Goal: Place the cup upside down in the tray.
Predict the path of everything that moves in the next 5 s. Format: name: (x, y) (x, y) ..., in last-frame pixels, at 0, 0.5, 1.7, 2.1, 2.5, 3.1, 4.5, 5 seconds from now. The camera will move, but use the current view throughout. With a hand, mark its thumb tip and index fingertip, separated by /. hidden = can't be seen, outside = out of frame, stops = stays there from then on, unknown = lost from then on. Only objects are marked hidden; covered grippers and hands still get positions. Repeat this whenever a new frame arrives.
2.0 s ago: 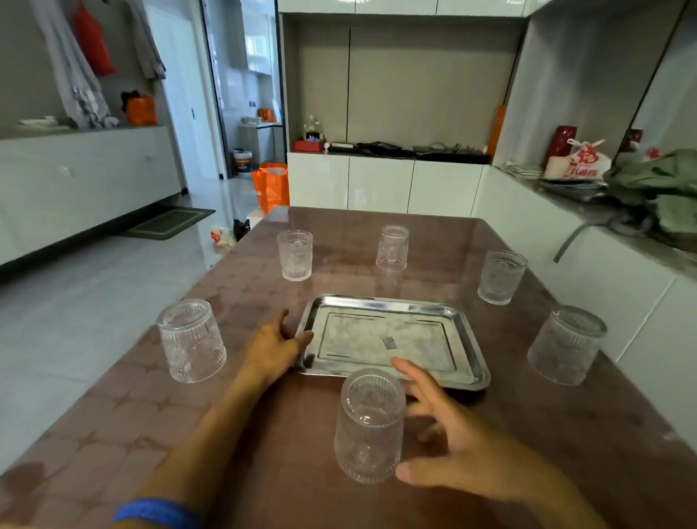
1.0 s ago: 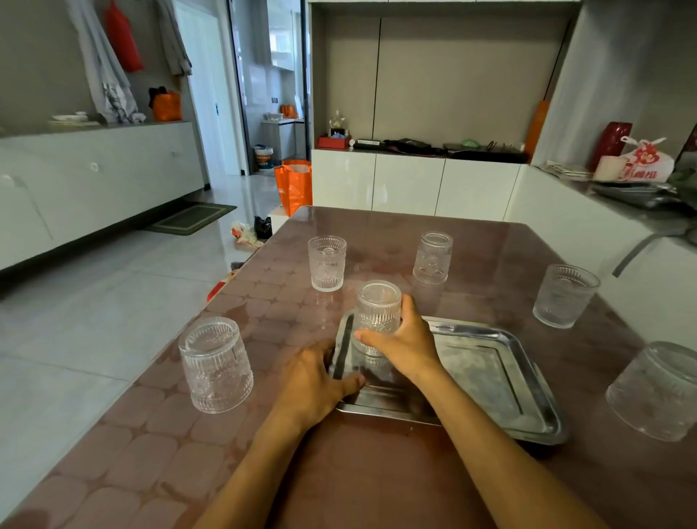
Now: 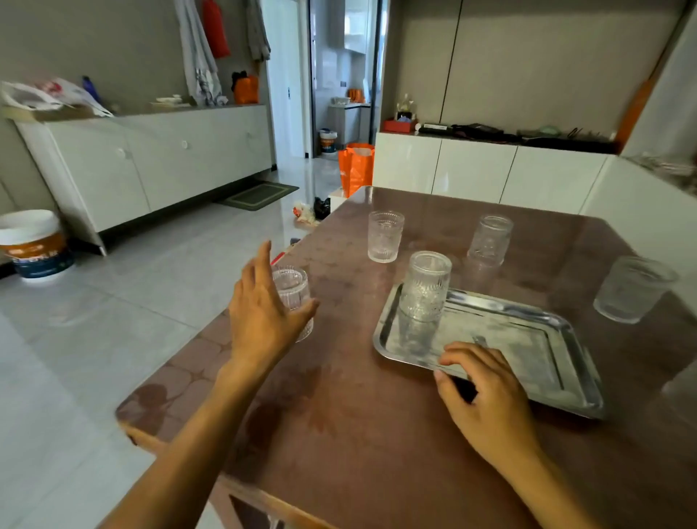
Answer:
clear ribbed glass cup: (293, 298) (370, 294) (472, 293) (480, 291) stops
clear ribbed glass cup: (684, 393) (684, 393) (684, 393) (684, 393) outside (542, 296) stops
clear ribbed glass cup: (633, 289) (633, 289) (633, 289) (633, 289) (633, 289) (633, 289) (623, 286) (596, 283)
left hand: (315, 300)/(269, 245) (405, 330)/(372, 258) (420, 356)/(395, 286) (423, 355)/(411, 287) (421, 354)/(408, 286) (421, 356)/(409, 285) (408, 325)/(390, 286) (405, 316)/(391, 291)
right hand: (437, 378)/(439, 369) (419, 367)/(435, 312) (450, 308)/(490, 283) (583, 346)/(645, 313) (680, 383)/outside (509, 308)/(554, 269) (623, 294)/(625, 276) (615, 299)/(625, 300)

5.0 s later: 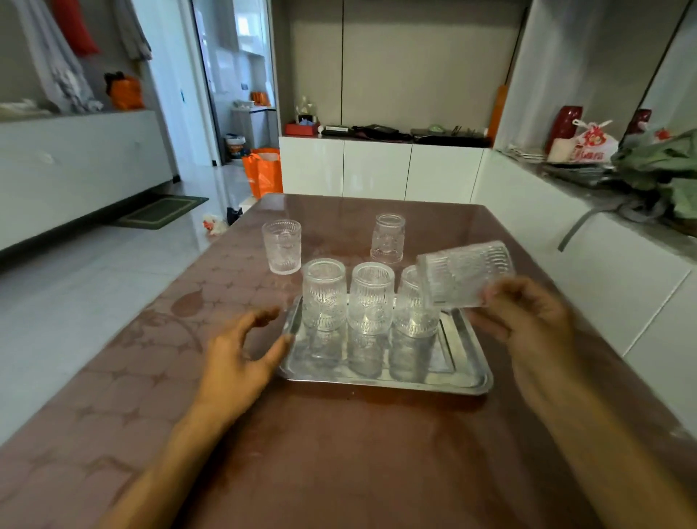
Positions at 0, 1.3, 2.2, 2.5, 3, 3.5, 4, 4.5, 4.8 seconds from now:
clear ribbed glass cup: (465, 275) (319, 332) stops
clear ribbed glass cup: (282, 247) (282, 247) (279, 204) (353, 256) (389, 296) (375, 335) stops
left hand: (298, 335)/(284, 309) (271, 275)/(261, 262) (282, 226)/(271, 226) (342, 293)/(337, 287) (332, 327)/(340, 318) (310, 368)/(298, 314) (311, 363)/(301, 316) (280, 304)/(282, 294) (284, 306)/(283, 304)
right hand: (481, 288)/(487, 288) (371, 356)/(366, 341) (383, 351)/(381, 329) (406, 271)/(373, 292) (404, 277)/(404, 277) (359, 351)/(381, 302) (355, 357)/(383, 299) (395, 244)/(419, 214) (389, 228)/(397, 205)

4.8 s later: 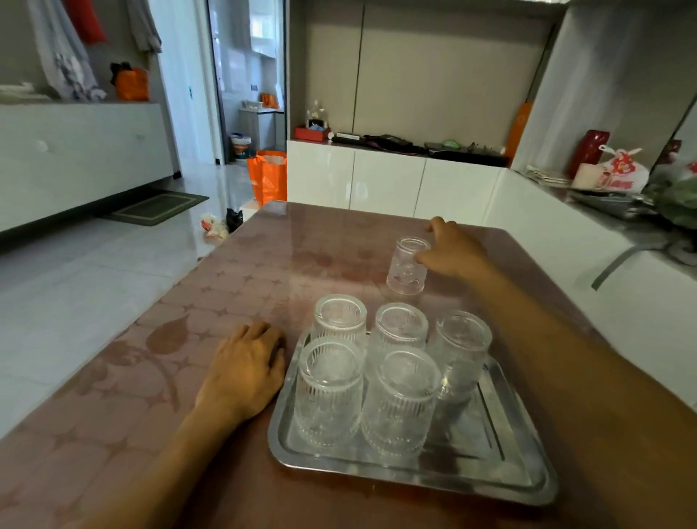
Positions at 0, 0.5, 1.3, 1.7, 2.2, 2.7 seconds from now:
clear ribbed glass cup: (408, 266) (413, 266) (525, 425) (482, 424) (469, 410) (469, 410)
left hand: (285, 348)/(284, 344) (286, 346)/(288, 342) (276, 363)/(276, 352) (282, 394)/(283, 345) (304, 436)/(321, 317) (301, 439)/(317, 318)
right hand: (415, 257)/(424, 230) (399, 251)/(422, 229) (496, 384)/(540, 366) (474, 439)/(494, 355) (484, 470)/(472, 341) (480, 464)/(475, 341)

